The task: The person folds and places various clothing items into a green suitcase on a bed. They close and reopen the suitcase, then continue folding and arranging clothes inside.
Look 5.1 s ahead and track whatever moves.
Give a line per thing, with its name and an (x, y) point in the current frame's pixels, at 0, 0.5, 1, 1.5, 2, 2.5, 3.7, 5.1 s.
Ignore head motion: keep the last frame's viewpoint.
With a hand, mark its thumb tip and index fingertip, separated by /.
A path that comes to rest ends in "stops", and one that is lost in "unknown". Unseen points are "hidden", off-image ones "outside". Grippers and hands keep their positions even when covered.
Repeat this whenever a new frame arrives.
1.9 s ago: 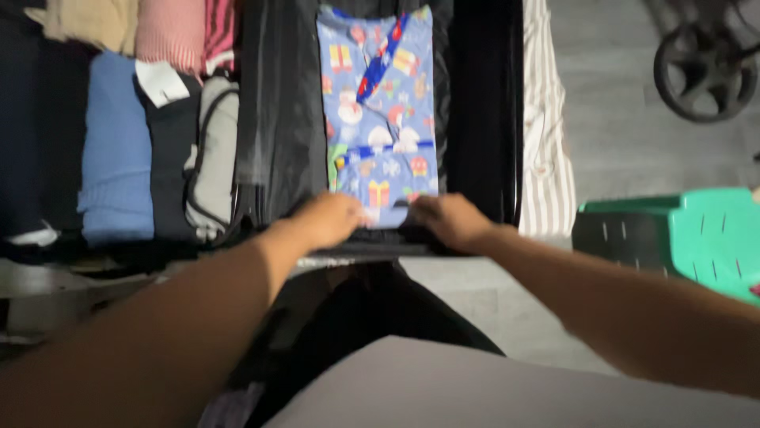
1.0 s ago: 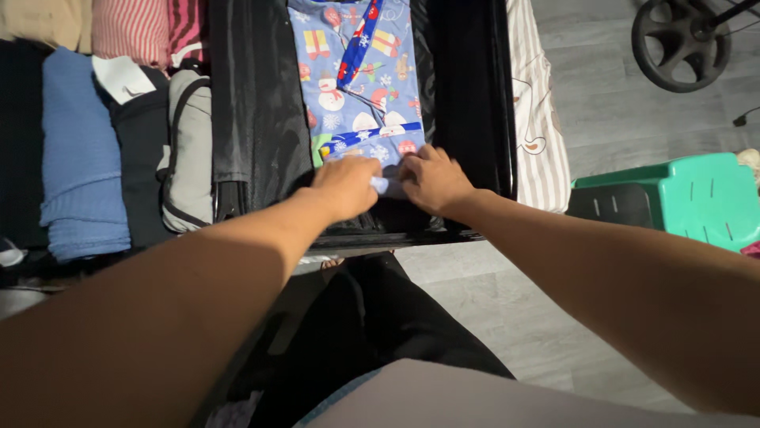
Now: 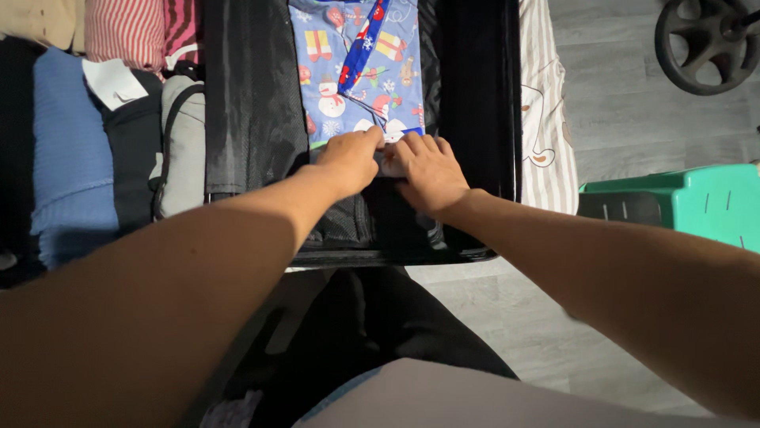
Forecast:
blue Christmas-print garment: (360, 83) (365, 77) (353, 70) (346, 57) (345, 47) (343, 33) (333, 34) outside
left hand: (368, 160)/(376, 145) (376, 148)/(385, 131) (361, 105)/(369, 102) (355, 105)/(361, 89) (350, 93)/(357, 75) (343, 57)/(351, 41) outside/(287, 12) (122, 33)/(136, 46)
right hand: (402, 188)/(391, 152) (407, 140)/(399, 128) (407, 120)/(387, 106) (385, 115)/(372, 78) (388, 80)/(361, 54) (384, 71)/(366, 36) outside outside

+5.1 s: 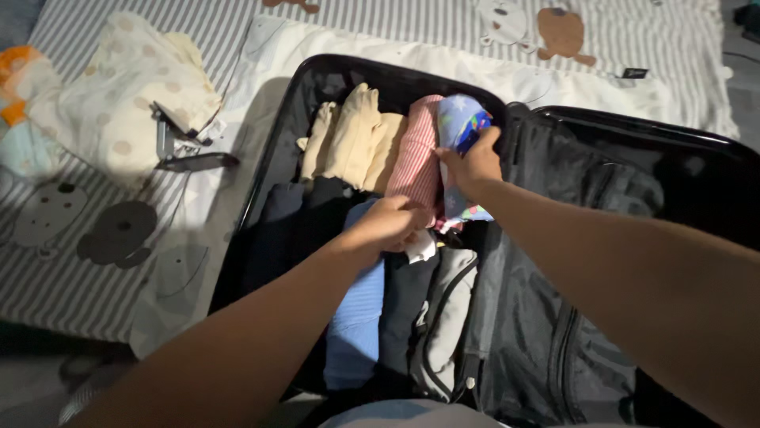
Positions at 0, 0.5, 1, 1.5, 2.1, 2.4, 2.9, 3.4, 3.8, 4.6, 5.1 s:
blue Christmas-print garment: (465, 155) (471, 161) (466, 166) (505, 183) stops
cream polka-dot clothing set: (128, 97) (128, 97) (128, 97) (128, 97) (128, 97) (128, 97) (128, 97) (127, 96) (128, 100) (102, 98) (303, 146)
left hand: (429, 215)/(424, 219) (421, 221)/(421, 229) (418, 246)/(418, 237) (394, 362)/(394, 313) (223, 193)/(229, 184) (179, 163)/(185, 164) (124, 131)/(149, 142) (138, 121)/(160, 131) (113, 114)/(142, 126) (10, 63)/(48, 56) (94, 152)/(67, 114)
right hand: (439, 152)/(484, 133) (447, 151)/(490, 145) (419, 233)/(445, 176) (435, 362)/(435, 315) (287, 281)/(299, 218) (177, 216)/(171, 152) (142, 166)/(142, 115) (119, 132)/(126, 94) (125, 120)/(145, 97) (74, 44)/(74, 93) (283, 118)/(252, 133)

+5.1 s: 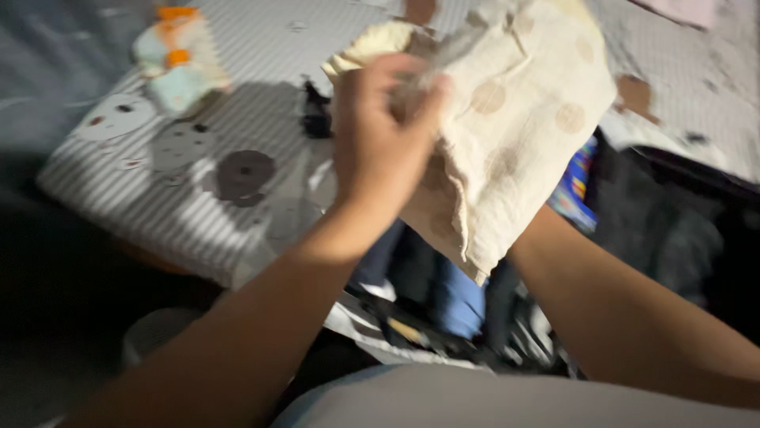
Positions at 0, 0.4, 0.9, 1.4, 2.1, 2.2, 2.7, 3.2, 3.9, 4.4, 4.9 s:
cream polka-dot clothing set: (499, 131) (677, 300) (735, 384) (727, 323) (642, 261) (639, 262) (653, 275) (632, 284) (626, 278) (630, 266) (630, 256)
left hand: (448, 84)/(414, 57) (681, 276)/(684, 274) outside outside/(754, 264) (682, 295)/(672, 251) (677, 303)/(662, 248) (714, 398)/(731, 382) (655, 368)/(648, 361) (672, 368)/(673, 354) (664, 323)/(668, 309) (660, 325)/(670, 301)
right hand: (488, 106)/(447, 114) (758, 315)/(680, 291) outside outside (748, 325)/outside (740, 318)/(752, 261) (736, 392)/(719, 364) (713, 394)/(706, 372) (695, 364)/(678, 348) (698, 343)/(685, 320) (690, 315)/(676, 297)

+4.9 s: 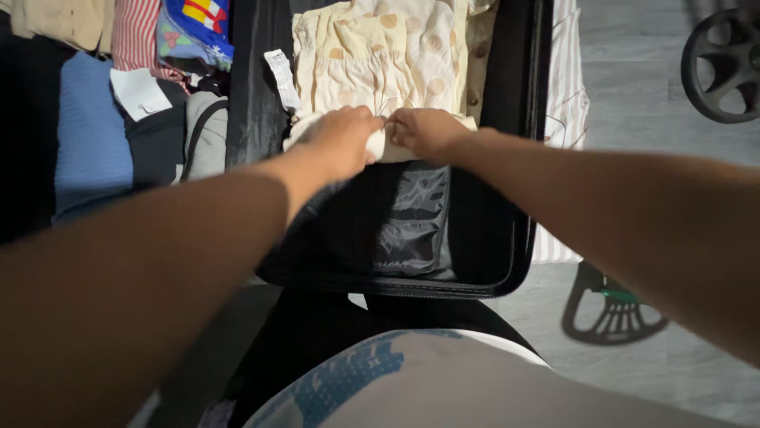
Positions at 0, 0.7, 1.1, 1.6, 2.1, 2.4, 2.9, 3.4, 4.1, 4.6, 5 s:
cream polka-dot clothing set: (385, 81) (379, 65) (388, 68) (376, 88) (388, 88) (404, 127) (388, 140) (241, 90) outside outside outside
left hand: (370, 160)/(380, 127) (373, 117)/(388, 81) (378, 105)/(382, 68) (383, 144)/(388, 97) (382, 122)/(391, 83) (414, 124)/(401, 97) (364, 107)/(359, 111) (141, 9)/(239, 23) outside (108, 18)/outside outside
right hand: (394, 138)/(391, 120) (395, 103)/(396, 79) (398, 117)/(393, 60) (395, 134)/(393, 98) (411, 113)/(470, 92) (442, 87)/(406, 103) (389, 69)/(368, 82) outside outside (112, 48)/(145, 30) (70, 87)/(41, 34)

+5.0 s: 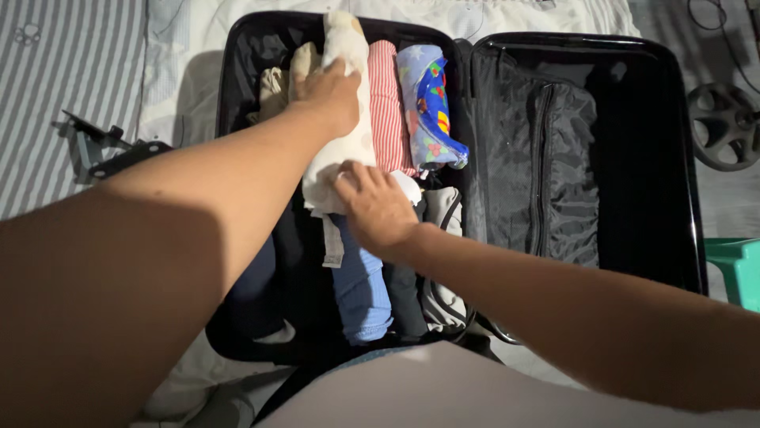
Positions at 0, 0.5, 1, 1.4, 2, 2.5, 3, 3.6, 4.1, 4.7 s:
cream polka-dot clothing set: (342, 117) (343, 114) (360, 117) (360, 117) (360, 117) (360, 117) (360, 117) (360, 117) (360, 117) hidden
green hard-shell suitcase: (469, 184) (469, 184) (469, 184) (469, 184) (469, 184) (469, 184) (446, 171) (509, 200) (505, 206) (414, 155)
left hand: (346, 101)/(357, 74) (360, 131)/(363, 92) (373, 258)/(378, 218) (487, 291)/(480, 247) (556, 340)/(539, 309) (546, 340)/(519, 307) (526, 325)/(509, 284) (643, 253)/(622, 235) outside (574, 228)/(539, 209)
right hand: (356, 212)/(339, 174) (348, 241)/(333, 191) (408, 316)/(398, 280) (526, 301)/(530, 270) (642, 326)/(639, 319) (662, 297)/(685, 268) (654, 267)/(666, 250) outside outside outside

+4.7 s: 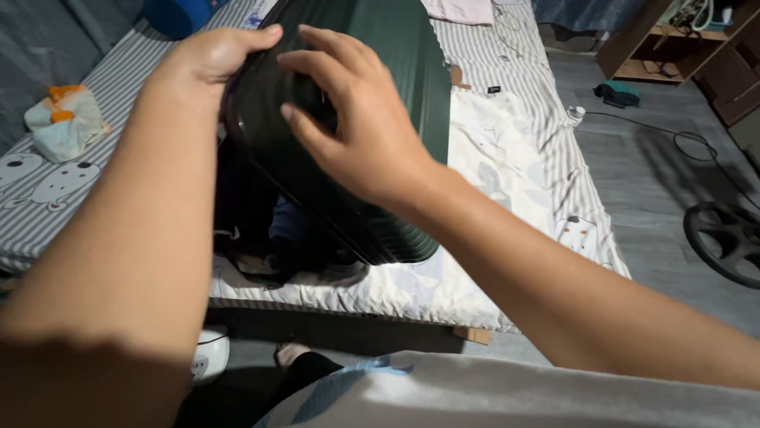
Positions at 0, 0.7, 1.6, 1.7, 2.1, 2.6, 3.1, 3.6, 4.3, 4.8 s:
green hard-shell suitcase: (332, 137) (310, 150) (305, 155) (303, 158) (298, 157) (311, 156) (298, 160) (300, 159) (312, 160) (300, 161)
left hand: (273, 24)/(291, 48) (178, 106)/(194, 120) (153, 153)/(192, 182) (156, 151)/(201, 180) (139, 141)/(181, 158) (143, 163)/(192, 190) (138, 166)/(185, 193) (140, 165)/(187, 197) (164, 163)/(190, 190) (226, 250)/(235, 252)
right hand: (292, 111)/(284, 62) (165, 182)/(170, 118) (310, 172)/(346, 142) (332, 167)/(387, 157) (326, 182)/(341, 207) (392, 247)/(396, 236) (375, 255)/(375, 254) (369, 269)/(373, 268) (300, 270)/(306, 276) (257, 272)/(261, 278)

